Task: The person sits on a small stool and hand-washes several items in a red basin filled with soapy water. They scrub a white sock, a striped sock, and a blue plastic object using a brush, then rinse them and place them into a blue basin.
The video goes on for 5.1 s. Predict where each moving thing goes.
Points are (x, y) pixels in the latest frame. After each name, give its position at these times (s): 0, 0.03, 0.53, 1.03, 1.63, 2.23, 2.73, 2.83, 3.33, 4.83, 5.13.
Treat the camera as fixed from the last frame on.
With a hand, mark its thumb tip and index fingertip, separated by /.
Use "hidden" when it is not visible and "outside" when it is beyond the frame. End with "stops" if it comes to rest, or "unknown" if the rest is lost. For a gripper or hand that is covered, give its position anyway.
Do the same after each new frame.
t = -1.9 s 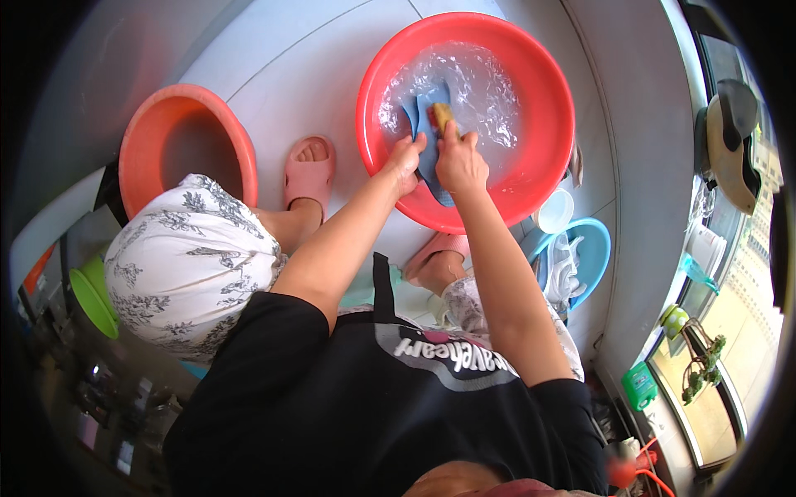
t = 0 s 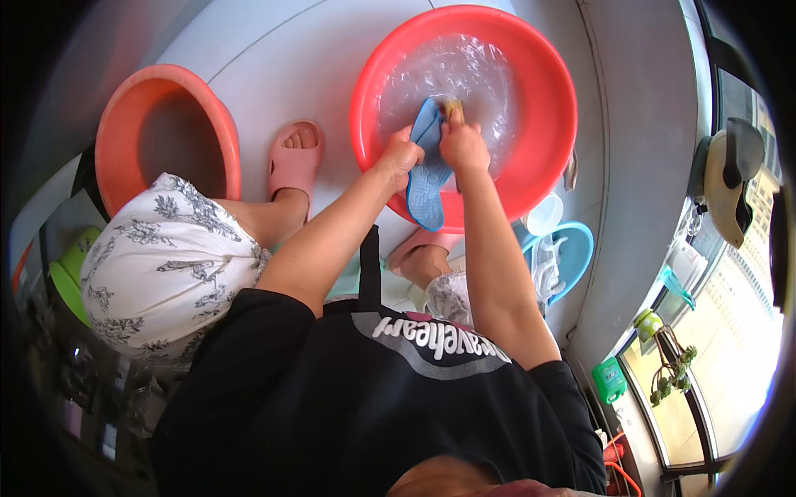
blue insole: (427, 171) (425, 173) (416, 139) (431, 132) (439, 150) (423, 163) (431, 135) (439, 151) (443, 150) (427, 193) (408, 185)
wooden scrub brush: (454, 122) (452, 128) (436, 143) (485, 158) (418, 157) (441, 156) (422, 168) (462, 152) hidden (459, 125) (434, 139)
left hand: (424, 157)/(433, 131) (423, 153)/(430, 128) (421, 143)/(424, 117) (421, 108)/(425, 93) (403, 113)/(422, 125) (404, 123)/(446, 132) (409, 126)/(440, 136) (423, 136)/(450, 144) (407, 117)/(429, 132) (426, 132)/(448, 146) (414, 125)/(433, 135)
right hand: (440, 133)/(454, 116) (438, 138)/(452, 121) (426, 160)/(442, 136) (477, 141)/(494, 128) (405, 171)/(429, 137) (427, 175)/(440, 152) (419, 187)/(433, 160) (444, 162)/(460, 144) (436, 173)/(447, 155) (446, 137)/(457, 124) (431, 148)/(440, 133)

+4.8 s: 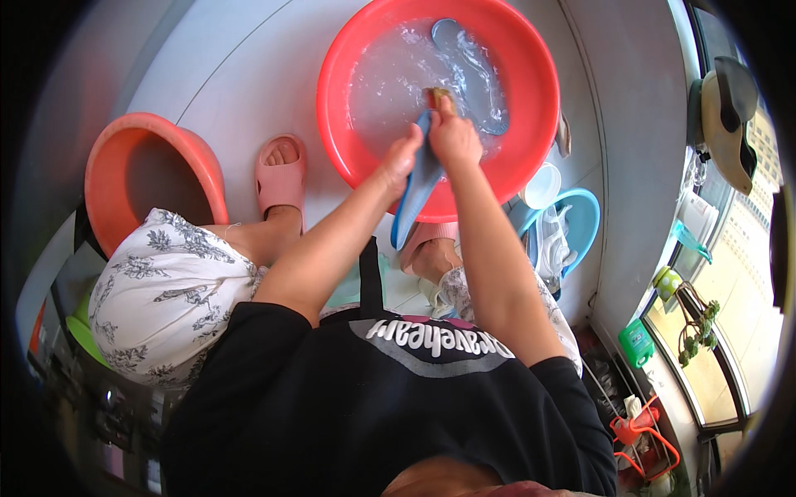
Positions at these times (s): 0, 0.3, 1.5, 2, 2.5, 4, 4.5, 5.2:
blue insole: (419, 180) (399, 175) (398, 137) (413, 145) (441, 182) (476, 135) (440, 162) (515, 108)
blue insole: (470, 75) (470, 75) (457, 47) (421, 139) (428, 201) (488, 175) (528, 202) (588, 250)
wooden scrub brush: (440, 107) (418, 125) (471, 92) (479, 143) (505, 184) (516, 132) (513, 120) (517, 150)
left hand: (408, 119)/(434, 129) (396, 114)/(417, 121) (399, 117)/(395, 101) (402, 110)/(414, 109) (436, 114)/(437, 81) (457, 149)/(514, 98) (454, 127)/(461, 120) (545, 121)/(535, 80)
right hand: (429, 121)/(438, 106) (415, 135)/(422, 117) (470, 109)/(480, 94) (457, 139)/(468, 114) (481, 176)/(497, 152) (536, 128)/(520, 108) (505, 133)/(523, 113) (569, 110)/(527, 99)

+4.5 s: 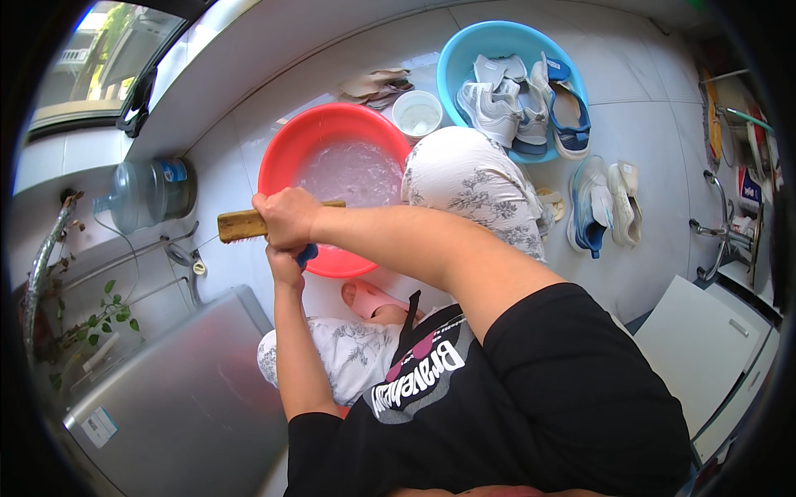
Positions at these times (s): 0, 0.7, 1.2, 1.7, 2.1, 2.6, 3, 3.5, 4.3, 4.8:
blue insole: (306, 255) (257, 229) (261, 228) (265, 226) (283, 240) (286, 234) (289, 230) (319, 83) (370, 60) (351, 69)
blue insole: (285, 239) (282, 226) (283, 224) (284, 221) (297, 238) (310, 152) (323, 95) (339, 41) (363, 50) (368, 46)
wooden scrub brush: (271, 222) (264, 234) (223, 232) (271, 222) (266, 242) (220, 268) (246, 252) (351, 55) (356, 52) (360, 72)
left hand: (296, 237)/(296, 230) (260, 214)/(251, 211) (261, 209)/(270, 206) (242, 228)/(238, 213) (300, 232)/(247, 220) (299, 216)/(295, 213) (315, 215)/(306, 205) (320, 207)/(280, 192) (339, 242)/(313, 231) (348, 247)/(340, 249)
right hand: (277, 228)/(272, 212) (251, 200)/(271, 201) (253, 234)/(275, 211) (257, 196)/(284, 197) (245, 211)/(269, 219) (259, 242)/(268, 212) (260, 222)/(276, 204) (334, 23)/(357, 25) (374, 54)/(366, 29) (352, 99)/(358, 87)

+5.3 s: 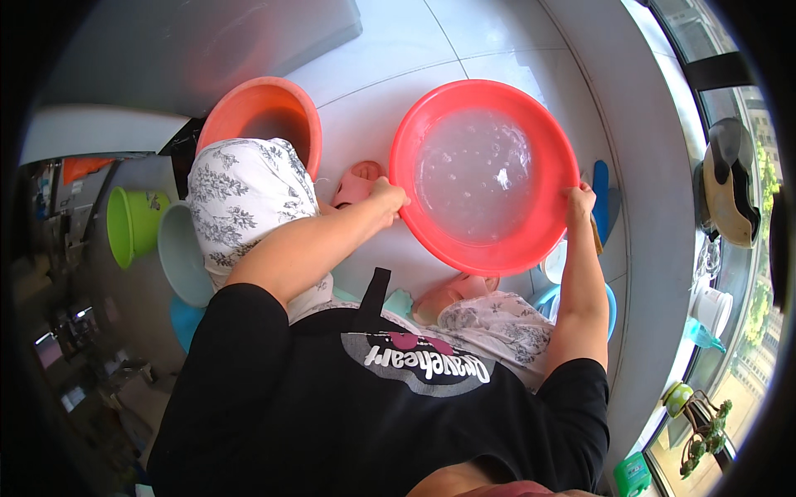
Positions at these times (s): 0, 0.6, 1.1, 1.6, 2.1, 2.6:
red plastic basin: (484, 176) (466, 134) (426, 149) (404, 175) (372, 153) (348, 133)
left hand: (409, 197)/(403, 186) (343, 111)/(335, 97) (277, 138)/(300, 133) (299, 197)/(322, 184) (290, 195)/(306, 176) (295, 190)/(306, 173)
right hand: (566, 191)/(569, 181) (606, 160)/(597, 154) (566, 134)/(565, 118) (538, 136)/(537, 114) (500, 59)/(499, 41) (431, 6)/outside

